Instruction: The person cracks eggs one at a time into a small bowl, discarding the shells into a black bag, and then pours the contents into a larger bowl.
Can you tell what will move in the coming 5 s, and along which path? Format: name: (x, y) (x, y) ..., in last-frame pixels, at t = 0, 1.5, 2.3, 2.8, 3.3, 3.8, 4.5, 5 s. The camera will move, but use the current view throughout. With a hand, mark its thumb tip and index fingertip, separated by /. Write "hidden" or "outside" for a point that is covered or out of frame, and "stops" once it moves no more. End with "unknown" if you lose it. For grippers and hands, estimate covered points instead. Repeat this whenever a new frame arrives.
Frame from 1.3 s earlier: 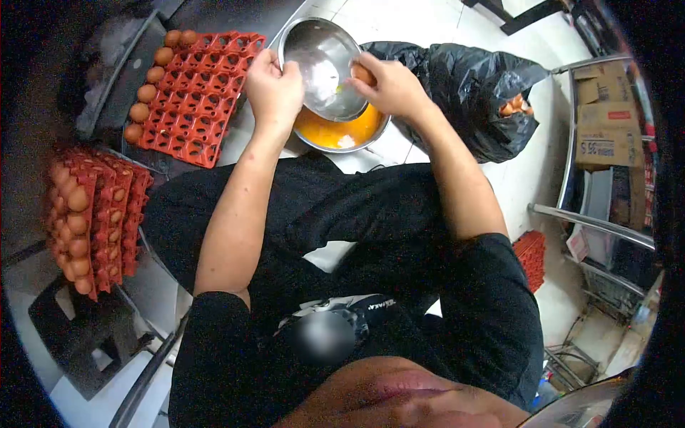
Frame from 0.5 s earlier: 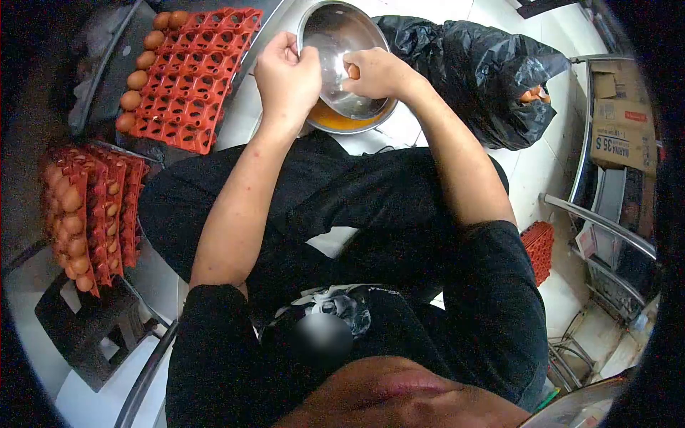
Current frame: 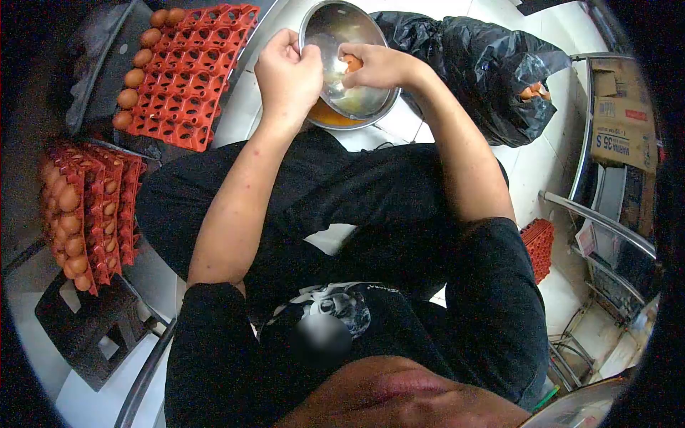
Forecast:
small steel bowl: (348, 60) (329, 40) (318, 49) (318, 48) (318, 48) (317, 43) (346, 56) (347, 59)
brown egg: (352, 64) (361, 43) hidden hidden hidden hidden hidden hidden
brown egg: (174, 16) (174, 16) (174, 16) (169, 15) outside (372, 58) (352, 64) (345, 64)
left hand: (307, 50)/(310, 50) (287, 33)/(287, 33) (292, 36)/(286, 34) (320, 36)/(304, 31) (304, 32)/(300, 31) (285, 35)/(281, 41) (306, 47)/(305, 45) (310, 47)/(306, 45)
right hand: (345, 78)/(343, 60) (350, 54)/(359, 34) (544, 7)/(541, 26) (165, 36)/(171, 9) outside (364, 60)/(368, 49) (347, 69)/(349, 57) (340, 73)/(344, 63)

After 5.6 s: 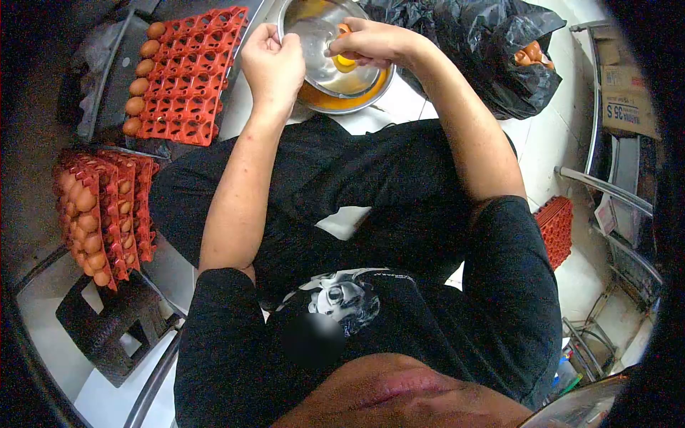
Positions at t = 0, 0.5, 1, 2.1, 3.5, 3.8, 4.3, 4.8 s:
small steel bowl: (332, 43) (311, 21) (299, 15) (297, 30) (300, 29) (312, 26) (321, 33) (327, 44)
brown egg: (345, 31) (367, 24) (371, 10) hidden hidden hidden hidden hidden
brown egg: (132, 126) (132, 126) (132, 126) (132, 126) outside (365, 41) (344, 46) (343, 47)
left hand: (291, 35)/(290, 40) (298, 28)/(297, 35) (285, 27)/(286, 28) (280, 26)/(275, 26) (271, 26)/(271, 30) (274, 31)/(273, 38) (284, 36)/(281, 40) (289, 36)/(286, 38)
right hand: (326, 55)/(338, 50) (343, 33)/(357, 33) (343, 9)/(354, 8) outside outside (361, 44)/(363, 32) (343, 53)/(349, 46) (338, 60)/(343, 46)

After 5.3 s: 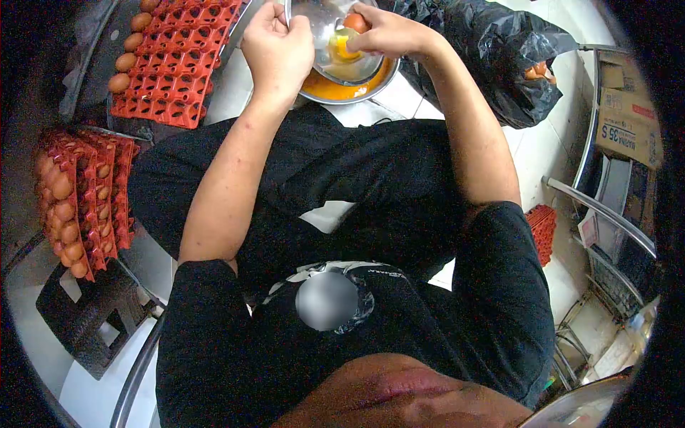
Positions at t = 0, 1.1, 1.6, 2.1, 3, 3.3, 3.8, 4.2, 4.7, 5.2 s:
small steel bowl: (335, 34) (325, 6) (316, 15) (318, 14) outside outside (323, 16) (326, 17) (333, 20) (347, 35)
brown egg: (355, 22) (379, 6) (502, 10) hidden hidden hidden hidden hidden hidden hidden
brown egg: (119, 82) (119, 82) (119, 82) (119, 82) (111, 94) (120, 5) (377, 59) (396, 21) (372, 33) (360, 49)
left hand: (300, 17)/(297, 21) (303, 11)/(304, 8) (270, 10)/(269, 14) (281, 11)/(276, 7) (313, 10)/(303, 1) (303, 1)/outside (273, 6)/(273, 4) (276, 10)/(274, 11) (285, 12)/(283, 13) (305, 20)/(307, 15)
right hand: (354, 50)/(349, 26) (352, 18)/outside outside/(482, 1) (575, 10)/(570, 26) (108, 91)/(122, 70) outside/(119, 8) (373, 61)/(370, 49) (380, 21)/(385, 8) (360, 40)/(366, 22) (357, 64)/(362, 52)

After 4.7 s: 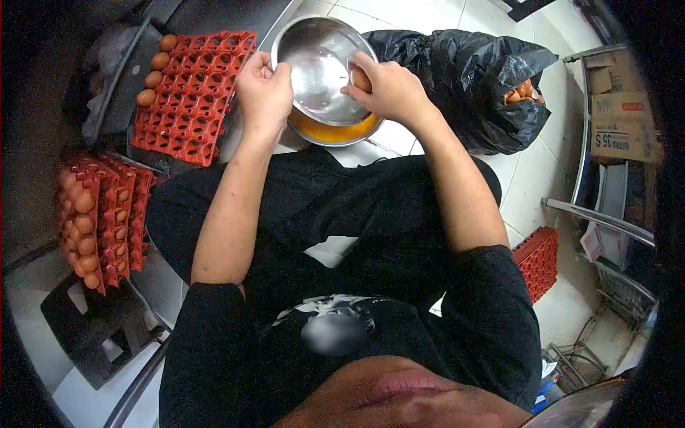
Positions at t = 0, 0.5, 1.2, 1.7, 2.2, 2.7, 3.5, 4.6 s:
small steel bowl: (325, 71) (338, 84) (345, 84) (334, 82) (332, 78) (317, 76) hidden (307, 66)
brown egg: (361, 79) (353, 95) (352, 98) (359, 77) (403, 53) (533, 71) hidden hidden
brown egg: (146, 97) (146, 97) (146, 97) (146, 97) (146, 97) (146, 97) (144, 100) (392, 39)
left hand: (284, 64)/(283, 66) (302, 72)/(303, 67) (299, 78)/(297, 80) (299, 73)/(291, 80) (293, 73)/(291, 74) (290, 71)/(287, 73) (333, 90)/(315, 50) (275, 61)/(273, 66)
right hand: (350, 87)/(355, 69) (351, 108)/(355, 96) (351, 113)/(354, 103) (346, 95)/(364, 67) (378, 48)/(405, 44) (521, 59)/(536, 53) (141, 121)/(142, 98) (366, 48)/(373, 22)

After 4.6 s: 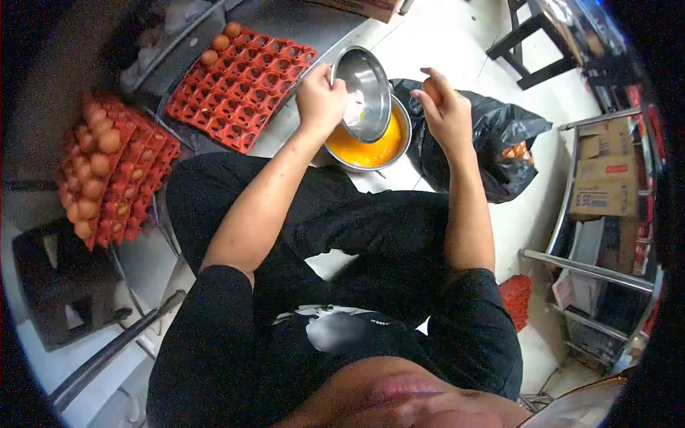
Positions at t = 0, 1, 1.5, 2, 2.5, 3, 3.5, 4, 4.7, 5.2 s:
small steel bowl: (361, 93) (360, 93) (373, 107) (375, 111) (376, 113) (375, 115) (375, 110) (371, 85) (353, 90) (352, 96)
brown egg: (432, 91) (388, 115) (374, 124) (372, 125) (376, 126) (387, 117) (396, 102) (392, 101) (442, 91) hidden
left hand: (337, 81)/(333, 84) (333, 82)/(334, 81) (345, 93)/(346, 93) (347, 96)/(348, 98) (351, 96)/(347, 102) (353, 98)/(347, 104) (353, 97)/(347, 102) (356, 101)/(354, 106) (323, 78)/(324, 78) (337, 83)/(332, 84)
right hand: (415, 93)/(425, 75) (380, 118)/(384, 106) (371, 126)/(376, 120) (367, 133)/(370, 120) (373, 136)/(371, 120) (382, 137)/(377, 110) (380, 111)/(389, 94) (379, 106)/(393, 92) (446, 88)/(447, 86) (536, 95)/(548, 99)

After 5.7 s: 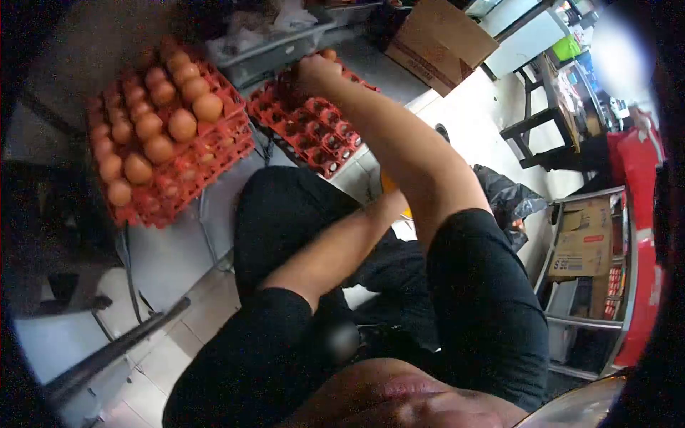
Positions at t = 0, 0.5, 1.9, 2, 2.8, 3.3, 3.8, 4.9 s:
small steel bowl: (440, 135) (432, 173) (448, 178) (447, 178) (446, 171) (456, 164) (429, 165) (430, 187)
brown egg: (301, 70) (391, 46) (428, 183) (424, 182) (454, 172) (455, 175) (468, 180) hidden
left hand: (444, 167)/(439, 155) (432, 145)/(428, 143) (430, 161)/(431, 161) (432, 162)/(432, 161) (434, 161)/(435, 163) (443, 174)/(442, 178) (417, 144)/(413, 149) (435, 161)/(426, 155)
right hand: (300, 79)/(303, 74) (394, 36)/(382, 39) (426, 190)/(424, 184) (422, 190)/(420, 182) (445, 177)/(452, 171) (446, 178)/(454, 171) (468, 169)/(460, 176) (344, 79)/(353, 66)

